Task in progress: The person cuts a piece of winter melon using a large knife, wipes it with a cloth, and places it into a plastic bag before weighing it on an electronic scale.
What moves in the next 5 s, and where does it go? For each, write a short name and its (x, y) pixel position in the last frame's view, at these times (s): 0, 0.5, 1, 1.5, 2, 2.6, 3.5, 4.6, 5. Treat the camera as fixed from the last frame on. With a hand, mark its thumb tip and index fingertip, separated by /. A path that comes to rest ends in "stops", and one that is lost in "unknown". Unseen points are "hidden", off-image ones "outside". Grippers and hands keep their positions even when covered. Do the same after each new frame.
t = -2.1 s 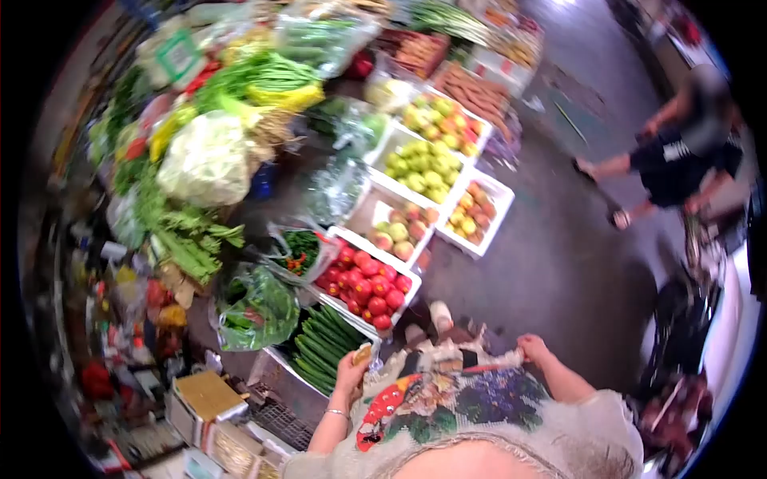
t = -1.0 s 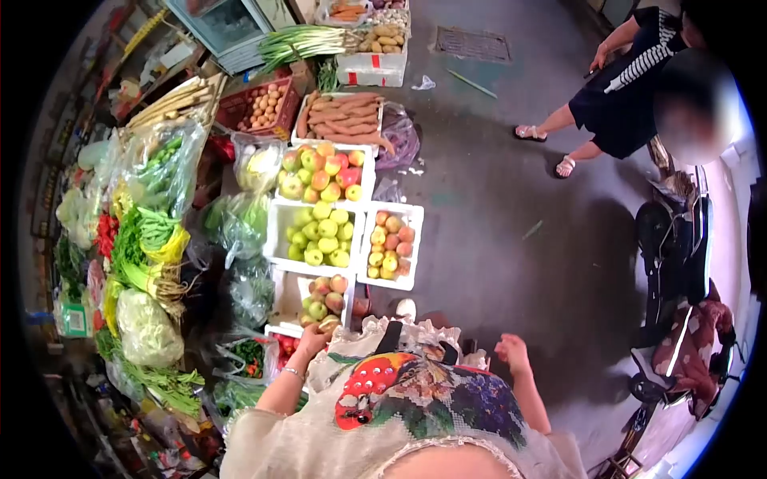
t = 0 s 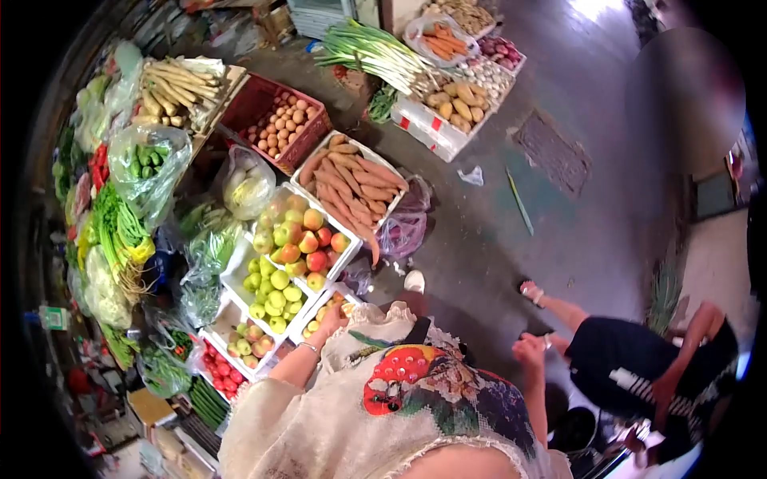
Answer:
small piece of flatbread: (348, 309) (388, 188) (377, 145) (312, 61) (270, 28) outside outside (137, 74) (106, 53)
clear plastic bag of mushrooms: hidden hidden hidden (131, 84) (131, 84) (131, 84) (131, 84) (131, 78) (108, 67)
left hand: (349, 320)/(344, 307) (402, 194)/(391, 190) (386, 146)/(375, 147) (317, 56)/(316, 63) (272, 26)/(270, 28) outside outside (140, 70)/(137, 73) (107, 58)/(105, 57)
right hand: (523, 341)/(523, 335) (539, 243)/(537, 244) (513, 86)/(510, 87) (405, 48)/(403, 52) (347, 25)/(348, 27) (283, 6)/(284, 10) (223, 12)/(223, 14) (127, 64)/(126, 63) (102, 59)/(101, 59)

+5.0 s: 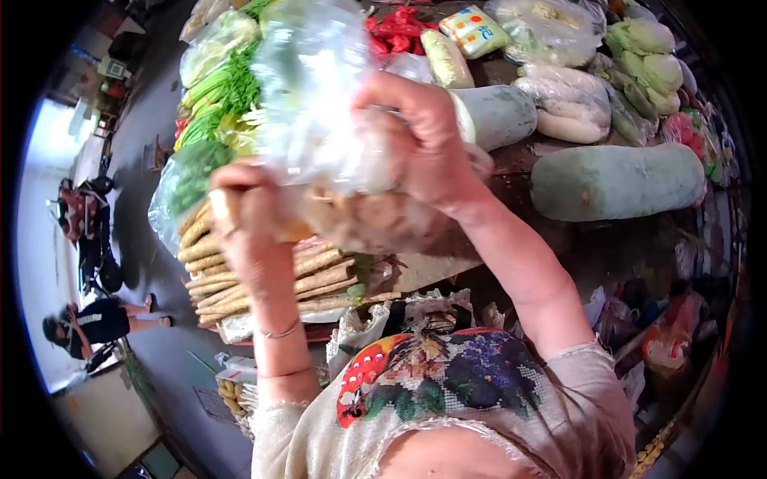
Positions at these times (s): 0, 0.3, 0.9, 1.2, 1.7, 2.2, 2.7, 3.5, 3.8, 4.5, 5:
small piece of flatbread: (223, 211) (226, 207) (307, 245) (398, 194) (421, 173) (419, 220) (421, 218) hidden hidden hidden hidden
clear plastic bag of mushrooms: (342, 150) (256, 166) (303, 166) stops
cut winter melon piece: (494, 117) (494, 117) (482, 123) (497, 146) (472, 155) (459, 209) stops
left hand: (266, 186)/(254, 182) (245, 194)/(243, 189) (308, 221)/(309, 206) (410, 184)/(410, 166) (439, 169)/(431, 143) (432, 234)/(435, 203) (427, 236)/(433, 208) (401, 212)/(397, 195) (428, 202)/(426, 186) (446, 225)/(446, 220) (435, 239)/(435, 210)
right hand: (363, 119)/(355, 116) (285, 163)/(283, 154) (469, 84)/(480, 91) (506, 109)/(512, 105) (496, 123)/(509, 135) (491, 211)/(511, 180) (524, 268)/(531, 249) (568, 311)/(566, 305) (558, 324)/(555, 321) (550, 322)/(548, 320) (559, 296)/(555, 289)

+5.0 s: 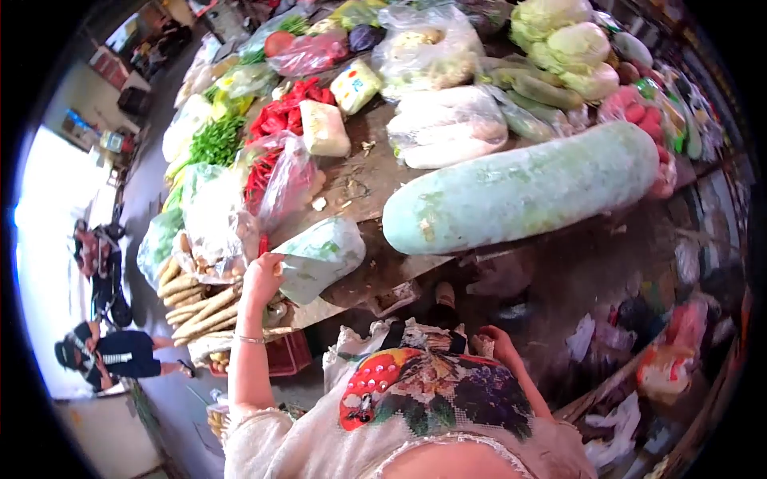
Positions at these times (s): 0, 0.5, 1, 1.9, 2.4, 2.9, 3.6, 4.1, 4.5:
small piece of flatbread: hidden hidden hidden hidden hidden hidden hidden (276, 316) (289, 292)
long steel knife: hidden (447, 206) (447, 206) (447, 206) (438, 199) (430, 137) (286, 79) (331, 168) (337, 170)
left hand: (282, 281)/(280, 257) (296, 292)/(283, 257) (288, 289)/(282, 256) (284, 281)/(280, 254) (286, 285)/(279, 254) (287, 286)/(279, 254) (241, 256)/(210, 229) (284, 307)/(278, 308) (289, 281)/(287, 293)
right hand: (482, 337)/(479, 329) (580, 202)/(579, 193) (591, 173)/(588, 162) (414, 177)/(400, 174) (419, 181)/(408, 174) (334, 119)/(336, 117) (106, 89)/(102, 84) (190, 162)/(201, 158) (326, 319)/(316, 283)

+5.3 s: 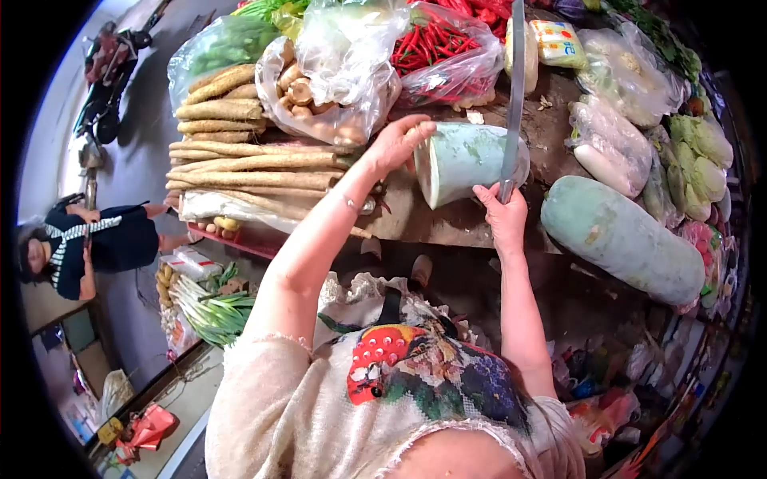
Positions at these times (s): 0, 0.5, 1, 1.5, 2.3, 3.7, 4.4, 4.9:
small piece of flatbread: (454, 196) (420, 177) (425, 212) hidden hidden hidden hidden hidden
cut winter melon piece: (471, 162) (472, 179) (480, 183) stops
long steel knife: (514, 108) (516, 119) (451, 148) (451, 174) (450, 180) (441, 185) stops
left hand: (434, 128)/(429, 124) (447, 170)/(421, 154) (452, 218)/(432, 195) (415, 126)/(392, 130) (400, 85)/(381, 79) (396, 122)/(389, 128) stops
right hand: (479, 187)/(490, 199) (502, 197)/(511, 210) (475, 235)/(473, 235) (469, 236)/(475, 240) (477, 249)/(472, 246) (477, 254)/(471, 253) stops

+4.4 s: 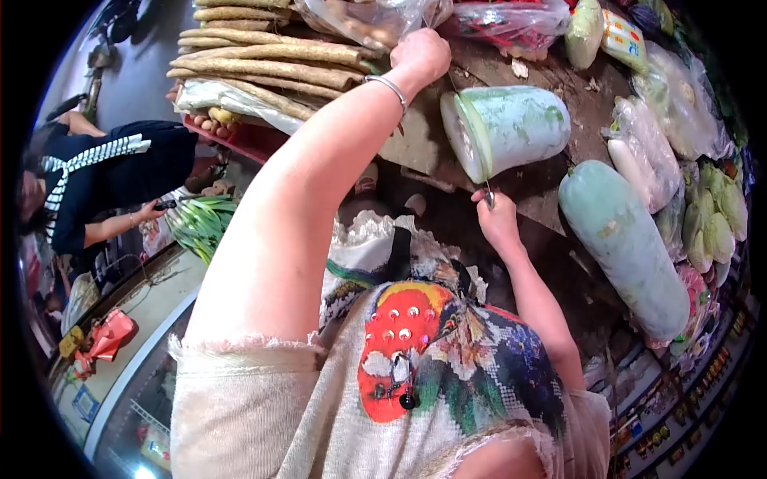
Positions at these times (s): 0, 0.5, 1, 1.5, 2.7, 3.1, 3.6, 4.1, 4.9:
long steel knife: (467, 122) (468, 122) (467, 126) (466, 132) (478, 147) (482, 163) (570, 206) (526, 187) (526, 187)
thin winter melon slice: hidden hidden hidden (459, 174) (442, 168) (414, 193) (333, 229) (326, 227) (317, 171)
left hand: (439, 40)/(426, 49) (436, 45)/(423, 52) (427, 59)/(409, 73) (418, 82)/(413, 91) (428, 186)/(432, 190) (396, 223)/(399, 220) (336, 252)/(328, 252) (317, 251)/(310, 254) (293, 176)/(294, 175)
right hand: (483, 200)/(477, 200) (480, 201)/(475, 202) (492, 210)/(489, 209) (492, 211)/(489, 213) (508, 222)/(503, 223) (512, 239)/(508, 238) (513, 261)/(512, 258) (519, 221)/(528, 208) (433, 245)/(431, 236)

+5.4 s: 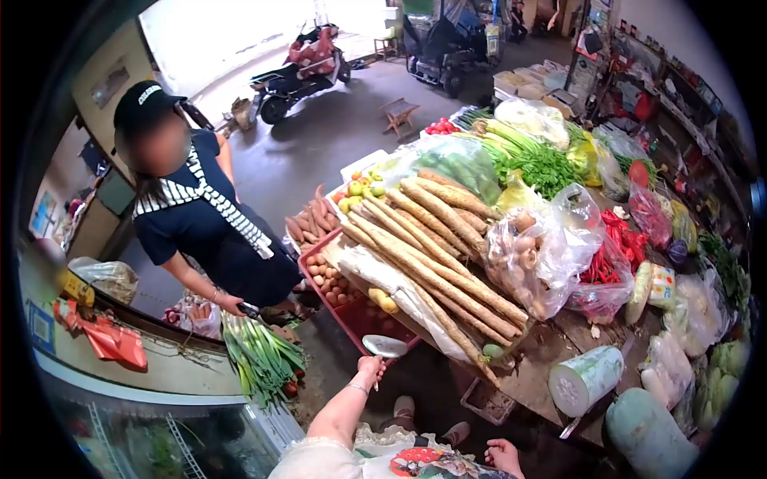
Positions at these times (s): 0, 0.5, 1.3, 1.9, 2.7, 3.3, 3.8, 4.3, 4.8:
cut winter melon piece: (587, 378) (587, 378) (593, 376) (587, 365) (587, 358) (589, 382) stops
long steel knife: (578, 419) (578, 419) (628, 381) (623, 383) (652, 355) (649, 364) (620, 383) (613, 389) (613, 392)
left hand: (381, 355)/(382, 362) (399, 403)/(395, 407) (590, 420)/(597, 389) (588, 394)/(597, 369) (580, 372)/(588, 350) (585, 397)/(600, 378) (582, 397)/(596, 377) (557, 412)/(568, 399) (387, 433)/(387, 430)
right hand: (490, 450)/(489, 444) (530, 443)/(529, 438) (574, 424)/(598, 409) (580, 427)/(593, 415) (608, 420)/(614, 405) (607, 430)/(605, 424) (581, 454)/(579, 448) (572, 453)/(572, 450) (571, 454)/(571, 451)

